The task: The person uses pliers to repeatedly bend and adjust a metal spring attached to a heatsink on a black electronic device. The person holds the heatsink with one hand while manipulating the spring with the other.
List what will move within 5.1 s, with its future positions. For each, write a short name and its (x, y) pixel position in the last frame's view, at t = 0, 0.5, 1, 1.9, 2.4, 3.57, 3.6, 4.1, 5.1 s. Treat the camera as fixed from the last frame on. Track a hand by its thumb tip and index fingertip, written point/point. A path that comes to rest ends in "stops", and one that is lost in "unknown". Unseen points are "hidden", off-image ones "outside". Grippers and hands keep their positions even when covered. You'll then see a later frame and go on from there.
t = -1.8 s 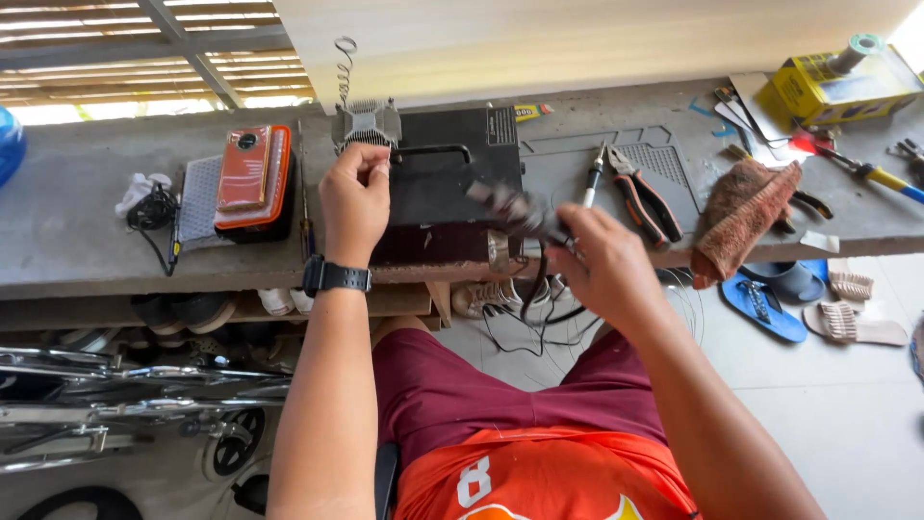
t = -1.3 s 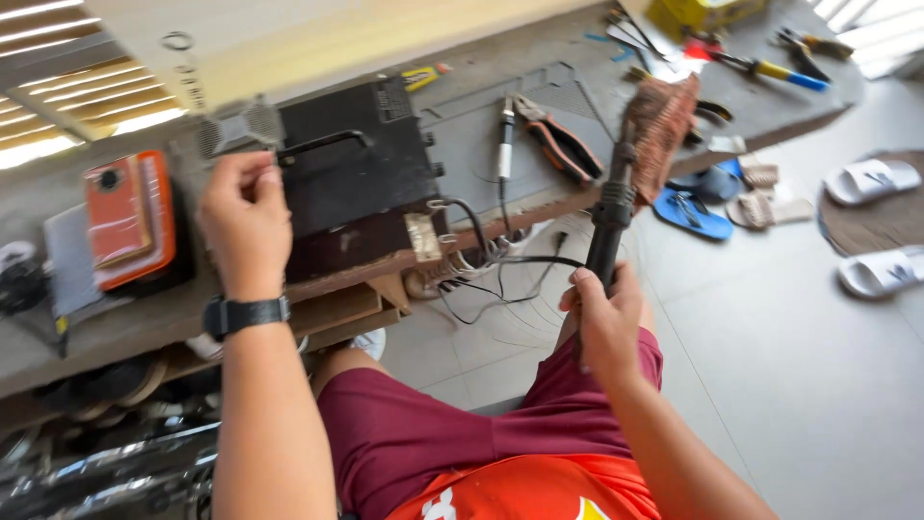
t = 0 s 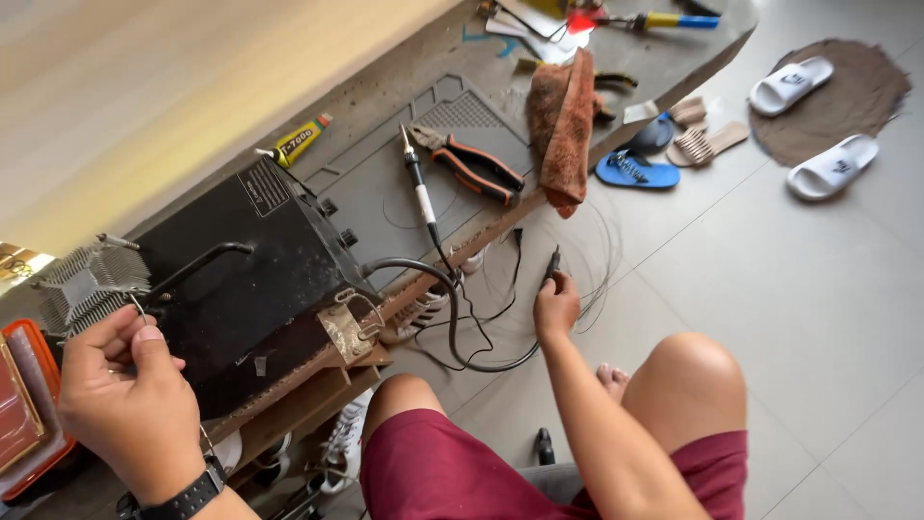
black corded hot air gun: (552, 272) outside stops
orange and black pliers: (468, 163) (477, 159) (546, 144) (211, 307) (220, 295) (206, 320) stops
finned heatsink with coiled spring: (90, 286) (90, 286) (90, 286) (90, 286) (90, 286) (65, 274) stops
thin silver wire piece: (141, 311) (144, 324) (146, 338) (163, 332) (146, 336) (181, 369) stops
left hand: (142, 331)/(133, 313) (175, 329)/(168, 304) (161, 370)/(127, 350) (161, 354)/(164, 335) (151, 367)/(152, 338) (115, 306)/(99, 288) (113, 307)/(98, 288) (120, 305)/(104, 288) (121, 309)/(95, 285)
right hand: (552, 281)/(553, 270) (479, 195)/(482, 154) (539, 184)/(552, 160) (228, 395)/(243, 358) (257, 367)/(232, 306) (216, 388)/(220, 339) (219, 388)/(219, 339) (231, 400)/(221, 336) (230, 399)/(212, 334)

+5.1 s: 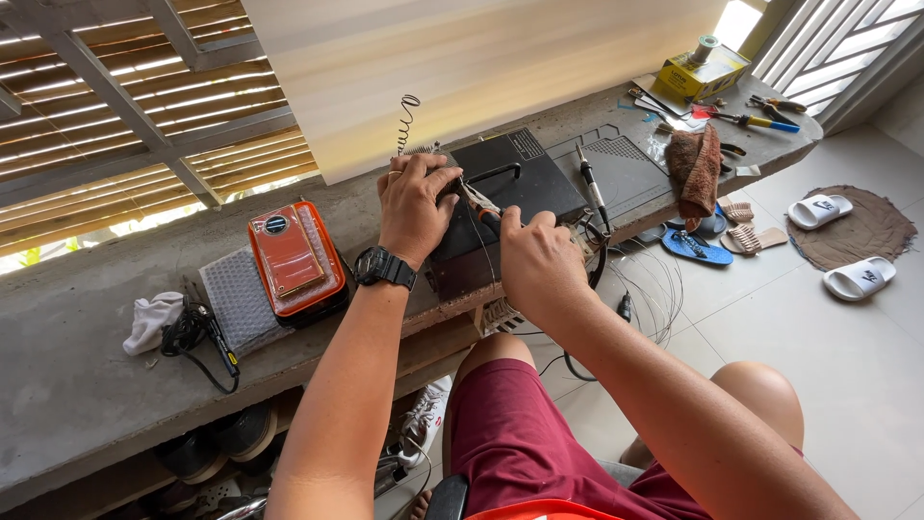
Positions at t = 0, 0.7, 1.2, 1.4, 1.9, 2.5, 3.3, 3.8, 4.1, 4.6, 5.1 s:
orange and black pliers: (491, 218) (503, 221) (502, 237) (500, 243) (487, 246) (483, 241) (494, 254) (514, 258) (504, 240) (491, 228) (491, 230)
thin silver wire piece: (481, 240) (476, 239) (507, 214) (514, 203) (507, 208) (508, 209) (508, 209) (508, 209) (508, 209) (513, 209) (516, 213)
left hand: (453, 193)/(457, 170) (453, 197)/(458, 176) (453, 197)/(456, 177) (453, 201)/(456, 181) (450, 199)/(446, 154) (429, 200)/(380, 154) (425, 197)/(383, 152) (426, 197)/(384, 153) stops
right hand: (521, 262)/(520, 217) (517, 250)/(516, 231) (505, 245)/(502, 245) (501, 240)/(509, 250) (502, 256)/(468, 236) (498, 256)/(463, 236) (507, 256)/(475, 252) (527, 305)/(530, 258) (516, 282)/(527, 242) (504, 267)/(519, 231) (504, 264)/(512, 237)

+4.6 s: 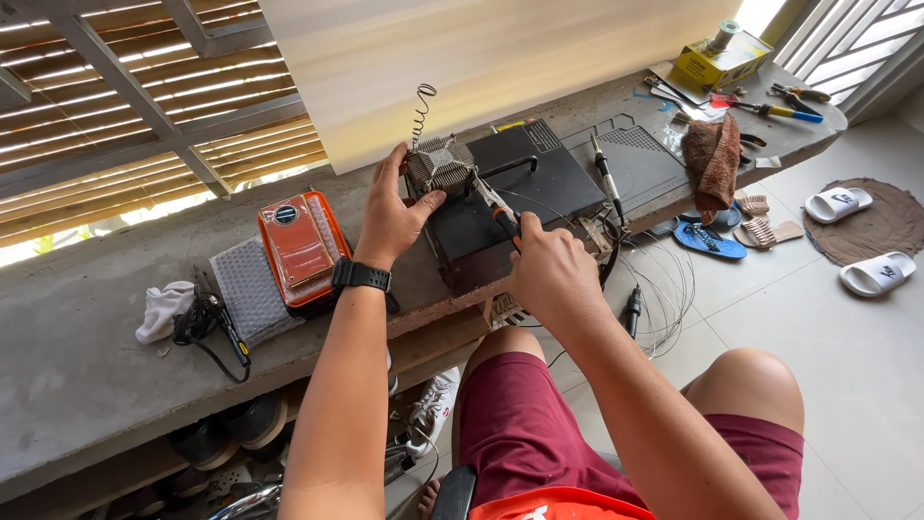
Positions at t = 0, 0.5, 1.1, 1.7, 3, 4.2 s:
orange and black pliers: (504, 218) (504, 220) (511, 238) (507, 241) (537, 238) (506, 216)
thin silver wire piece: (528, 199) (532, 203) (507, 210) (483, 216) (490, 227) (496, 227)
right hand: (517, 259)/(532, 222) (518, 255)/(526, 227) (514, 230)/(517, 248) (526, 225)/(503, 233) (535, 277)/(535, 241) (523, 259)/(538, 219)

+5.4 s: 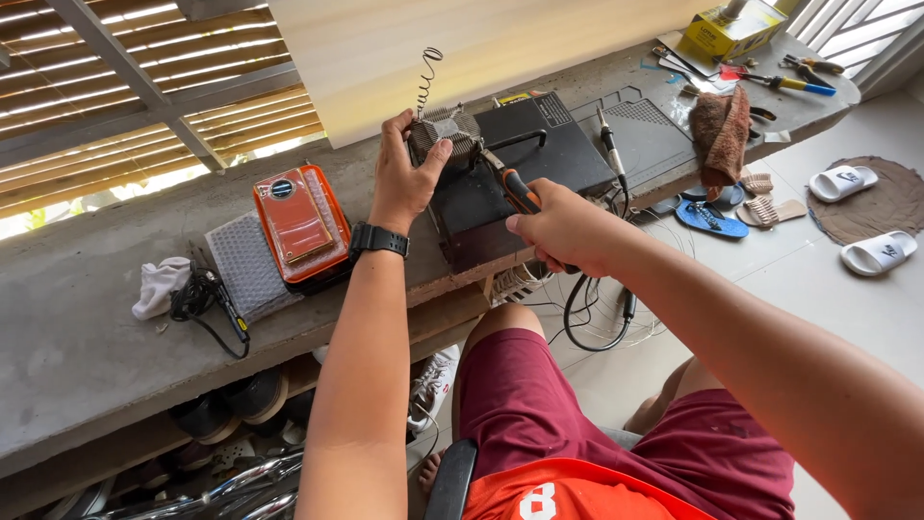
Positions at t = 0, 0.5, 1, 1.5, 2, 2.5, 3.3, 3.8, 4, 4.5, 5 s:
orange and black pliers: (518, 191) (524, 208) (513, 211) (510, 206) (511, 204) (509, 211) (566, 273) (591, 256) (583, 260) stops
left hand: (447, 139)/(411, 111) (450, 140)/(413, 114) (441, 140)/(407, 114) (437, 138)/(404, 113) (438, 139)/(404, 113) (436, 139)/(403, 113) (437, 174)/(404, 130) (409, 173)/(389, 140) (425, 169)/(395, 135) (425, 171)/(394, 135) (427, 156)/(405, 140)
right hand: (515, 227)/(523, 202) (513, 214)/(510, 210) (516, 197)/(498, 213) (529, 189)/(487, 198) (538, 190)/(480, 192) (532, 200)/(497, 188) (568, 285)/(542, 275) (590, 273)/(572, 258) (584, 274)/(564, 264) (577, 275)/(559, 268) (576, 273)/(558, 266)

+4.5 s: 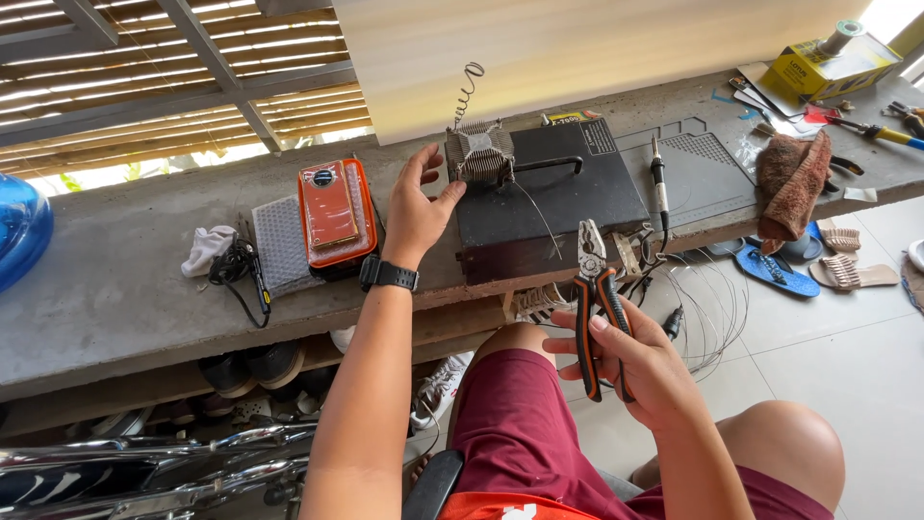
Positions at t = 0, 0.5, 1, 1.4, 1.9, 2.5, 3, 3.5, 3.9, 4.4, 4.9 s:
orange and black pliers: (596, 305) (595, 305) (588, 302) (581, 288) (568, 270) (565, 266) (561, 265) (559, 265) (559, 265) (557, 267) (568, 262)
left hand: (461, 186)/(436, 146) (462, 172)/(445, 153) (461, 170)/(451, 158) (461, 166)/(447, 155) (473, 167)/(438, 119) (425, 136)/(421, 112) (431, 139)/(435, 119) (463, 83)/(480, 69) (458, 125)/(443, 99) (471, 171)/(439, 140) (469, 168)/(434, 132)
right hand: (592, 320)/(577, 308) (591, 318)/(576, 306) (584, 313)/(568, 305) (567, 306)/(566, 272) (552, 291)/(553, 256) (552, 286)/(547, 269) (549, 283)/(547, 265) (544, 283)/(538, 263) (545, 283)/(542, 274) (541, 287)/(538, 264) (552, 285)/(555, 251)

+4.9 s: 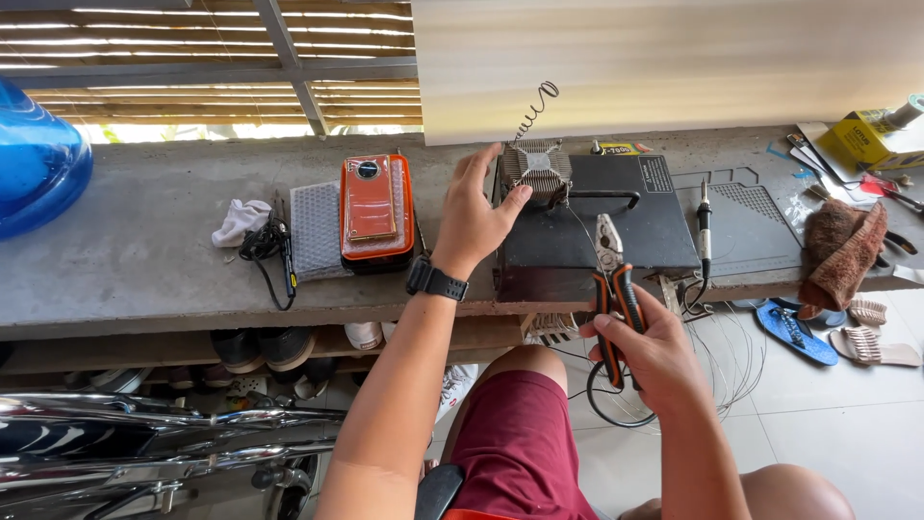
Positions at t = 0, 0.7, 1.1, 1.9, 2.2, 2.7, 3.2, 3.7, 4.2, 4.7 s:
orange and black pliers: (614, 296) (647, 236) (619, 244) (620, 250) (620, 245) (614, 241) (624, 251) (609, 257) (592, 263) (595, 245)
left hand: (526, 184)/(495, 142) (544, 168)/(520, 124) (548, 163)/(523, 120) (548, 163)/(523, 121) (548, 161)/(525, 121) (548, 163)/(525, 122) (544, 163)/(524, 124) (546, 165)/(525, 124) (542, 166)/(521, 126) (538, 164)/(519, 124)
right hand: (595, 317)/(601, 282) (667, 269)/(656, 247) (636, 273)/(642, 274) (620, 291)/(627, 242) (622, 288)/(619, 232) (622, 283)/(622, 230) (612, 265)/(618, 232) (610, 254)/(594, 241) (612, 256)/(582, 255) (628, 233)/(603, 233)

